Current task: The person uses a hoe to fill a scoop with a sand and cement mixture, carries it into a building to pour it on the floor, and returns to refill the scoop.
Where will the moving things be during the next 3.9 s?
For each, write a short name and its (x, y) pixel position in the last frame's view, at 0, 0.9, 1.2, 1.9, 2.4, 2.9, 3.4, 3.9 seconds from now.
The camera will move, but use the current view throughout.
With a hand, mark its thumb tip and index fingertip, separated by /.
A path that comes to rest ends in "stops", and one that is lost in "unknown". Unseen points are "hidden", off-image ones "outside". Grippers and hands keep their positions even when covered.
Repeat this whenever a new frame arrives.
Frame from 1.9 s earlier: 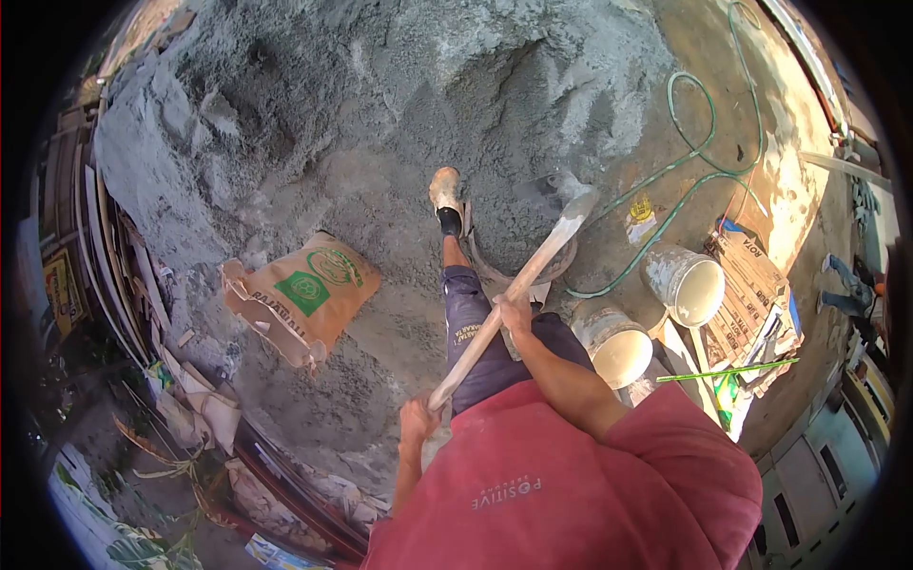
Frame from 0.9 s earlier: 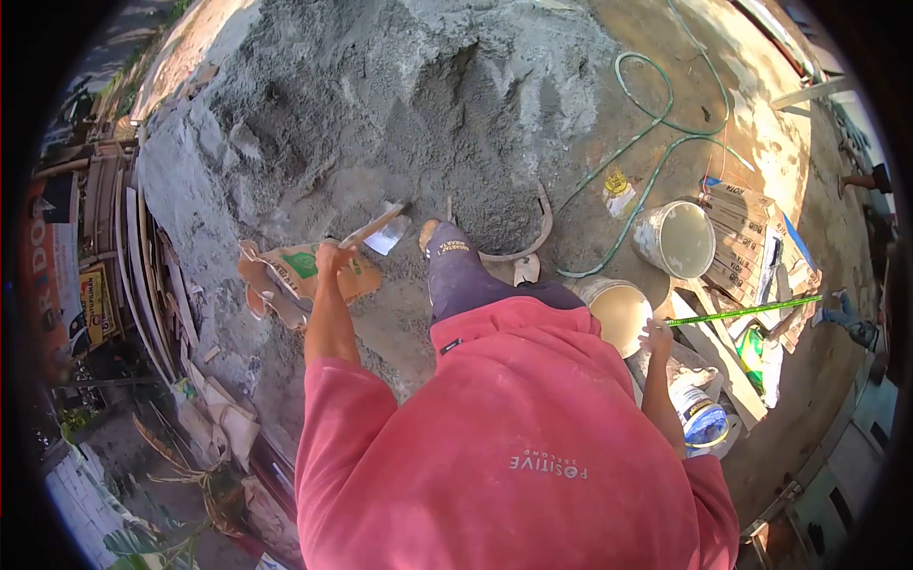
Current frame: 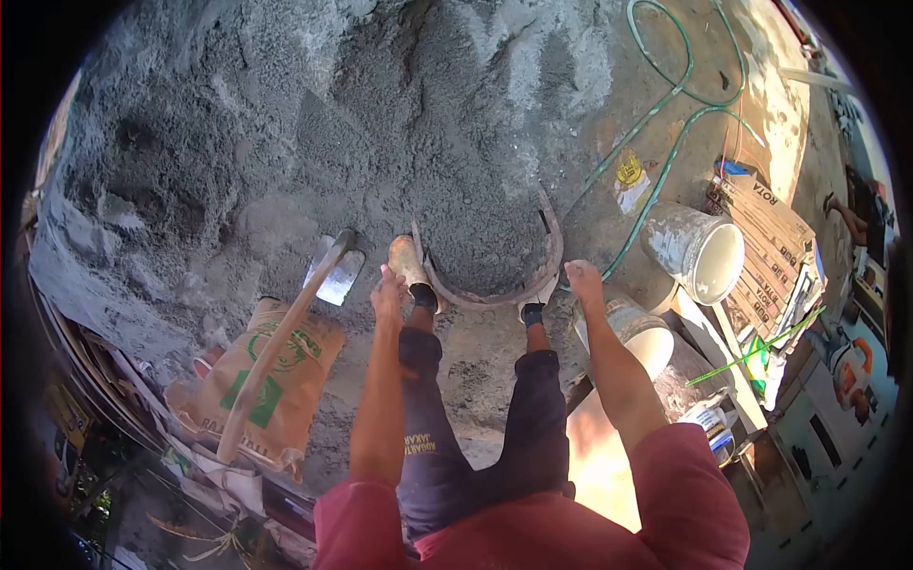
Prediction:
wide brown plastic scoop: (486, 254) (484, 249) (520, 284) (828, 322) hidden hidden hidden hidden
left hand: (380, 265)/(390, 272) (426, 245)/(439, 264) (445, 273)/(455, 303) unknown
right hand: (567, 264)/(571, 263) (545, 221)/(546, 241) (609, 266)/(599, 292) (845, 325)/(824, 333) (882, 246)/(873, 250) unknown

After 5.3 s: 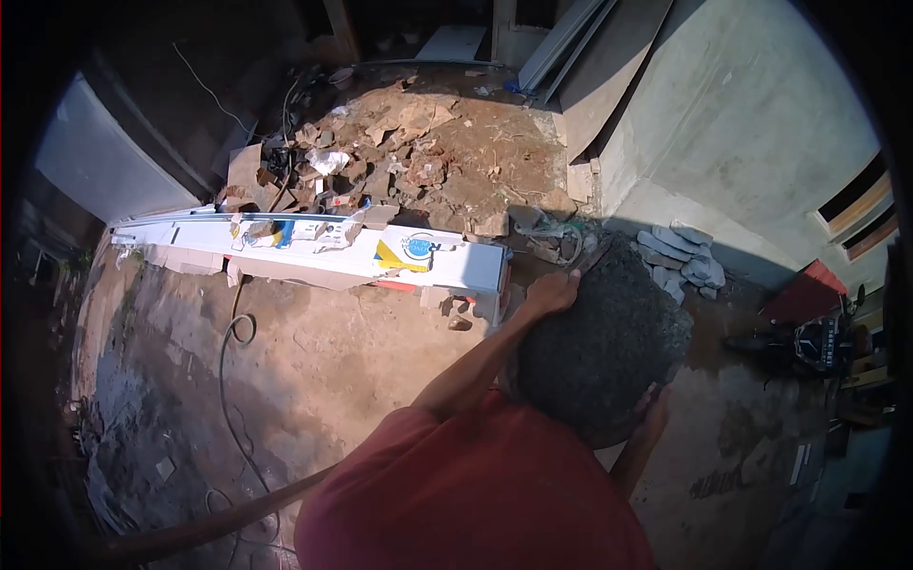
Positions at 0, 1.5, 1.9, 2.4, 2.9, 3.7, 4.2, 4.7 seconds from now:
wide brown plastic scoop: (599, 342) (508, 54) (462, 21) (416, 15) (403, 5) outside (406, 6) (413, 26)
left hand: (576, 267)/(561, 283) (466, 56)/(464, 50) (430, 17)/(435, 27) (392, 14)/(395, 22) (378, 9)/(379, 12) outside/(388, 0) (393, 8)/(393, 10) (396, 35)/(396, 35)
right hand: (673, 379)/(652, 383) (541, 43)/(540, 54) (483, 13)/(485, 21) (437, 7)/(439, 14) outside/(426, 1) outside (425, 2)/(424, 4) (432, 15)/(431, 17)

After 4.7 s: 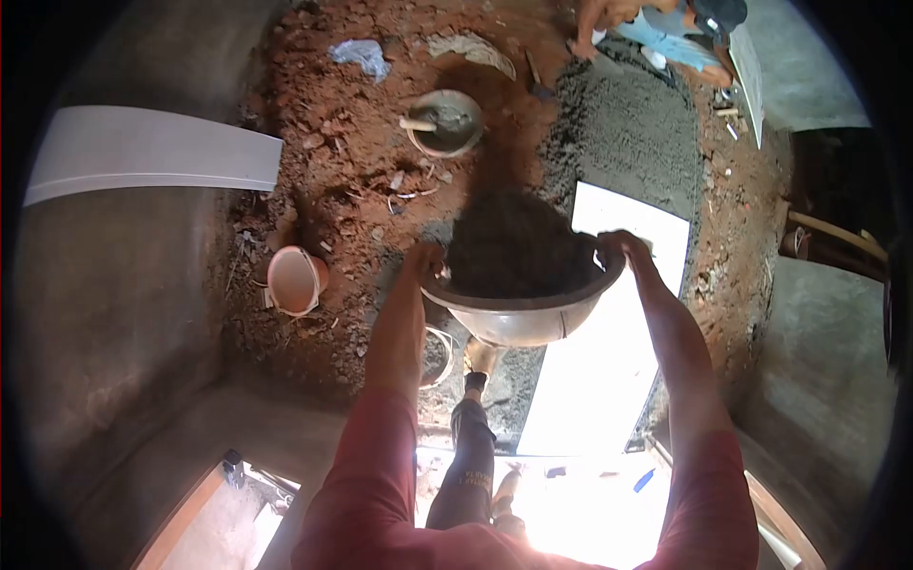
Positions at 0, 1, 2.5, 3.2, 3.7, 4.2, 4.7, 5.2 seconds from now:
wide brown plastic scoop: (521, 285) (556, 509) outside outside outside outside outside outside
left hand: (441, 258)/(442, 263) (512, 451)/(504, 441) outside outside outside outside outside outside
right hand: (603, 233)/(598, 238) (609, 521)/(614, 513) outside outside outside outside outside outside

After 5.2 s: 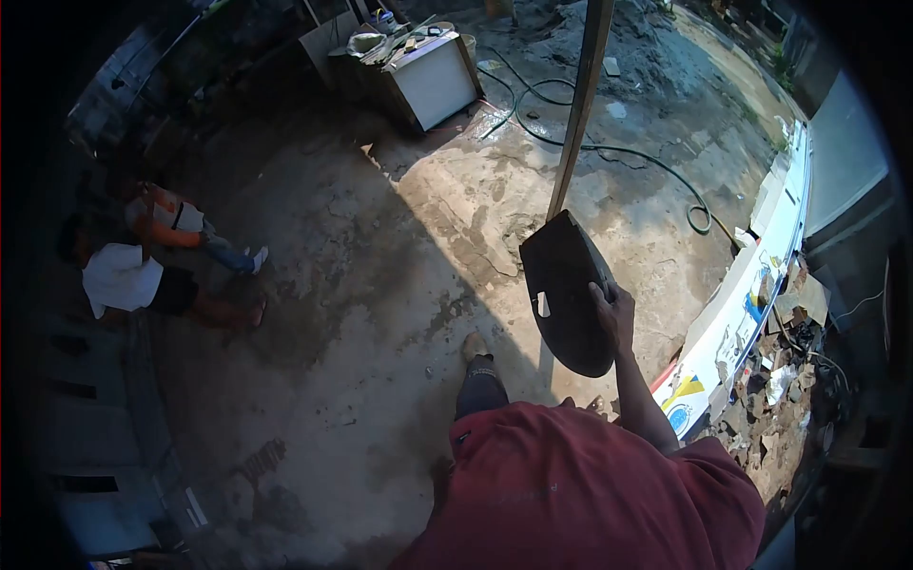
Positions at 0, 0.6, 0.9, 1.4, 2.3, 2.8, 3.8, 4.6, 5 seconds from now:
wide brown plastic scoop: (568, 295) (509, 160) (515, 99) (545, 67) (521, 28) (470, 11) (493, 30) stops
left hand: (441, 448)/(444, 455) (390, 215)/(392, 221) (414, 215)/(417, 222) (430, 136)/(431, 142) (497, 2)/(493, 6) (465, 0)/outside (464, 17)/(460, 21) outside outside
right hand: (596, 280)/(603, 292) (532, 118)/(537, 127) (520, 55)/(527, 66) (555, 22)/(551, 29) (546, 8)/(541, 11) (553, 18)/(553, 23) (521, 2)/(522, 6) (542, 8)/(541, 12) outside/(514, 2)

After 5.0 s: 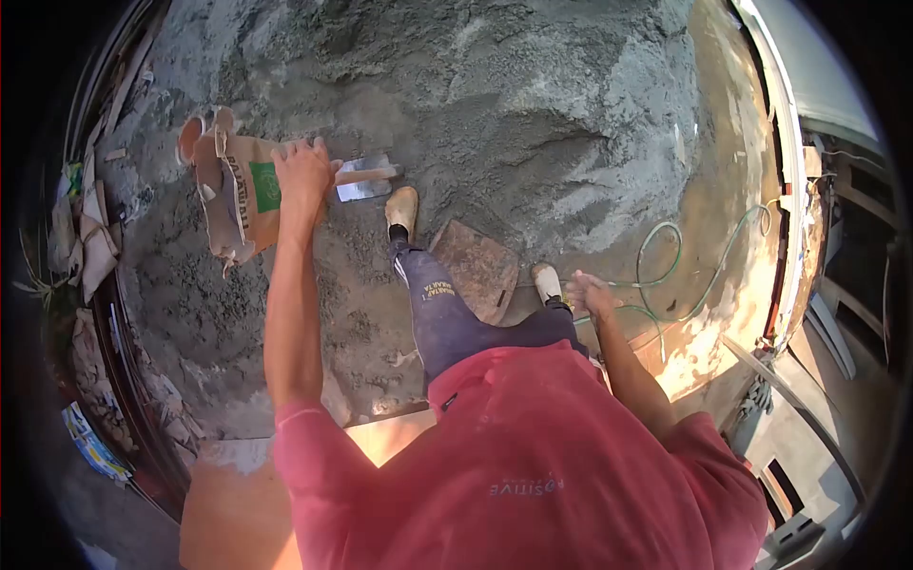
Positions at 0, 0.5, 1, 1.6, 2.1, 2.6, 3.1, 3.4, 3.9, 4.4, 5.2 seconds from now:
hoe with wooden handle: (351, 175) (372, 192) (477, 275) (554, 299) (513, 274) (481, 302) (609, 276) (554, 270) (501, 293) (518, 299) (514, 276)
left hand: (340, 158)/(323, 142) (374, 231)/(362, 221) (512, 415)/(520, 360) (534, 318)/(545, 300) (487, 311)/(497, 284) (428, 372)/(440, 348) (583, 291)/(592, 276) (530, 289)/(539, 271) (472, 346)/(479, 324) (429, 339)/(430, 327) (485, 337)/(473, 331)
right hand: (580, 269)/(573, 272) (574, 325)/(565, 326) (550, 305)/(518, 309) (579, 283)/(578, 287) (531, 260)/(531, 263) (491, 300)/(493, 304) (626, 261)/(623, 266) (576, 253)/(573, 257) (524, 273)/(525, 277) (526, 278)/(528, 283) (523, 259)/(521, 262)

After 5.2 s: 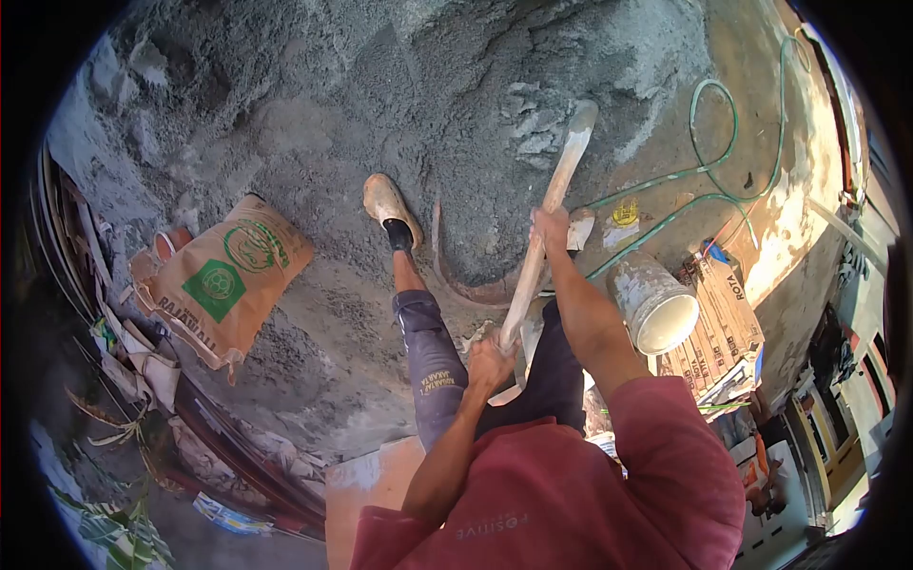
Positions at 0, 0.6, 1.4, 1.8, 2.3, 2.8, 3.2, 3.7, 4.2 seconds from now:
hoe with wooden handle: (548, 217) (516, 304) (501, 286) (538, 287) (565, 241) (517, 281) (487, 326) (303, 244) (320, 200)
left hand: (517, 339)/(501, 333) (445, 429)/(430, 424) (476, 429)/(461, 429) (462, 414)/(453, 411) (509, 317)/(511, 305) (467, 419)/(464, 405) (422, 478)/(417, 464) (270, 336)/(253, 303) (248, 300)/(225, 270)
right hand: (537, 207)/(538, 212) (493, 308)/(500, 306) (486, 294)/(490, 294) (519, 287)/(526, 286) (568, 210)/(563, 220) (502, 278)/(504, 283) (464, 335)/(475, 332) (644, 251)/(646, 250) (601, 270)/(599, 272)

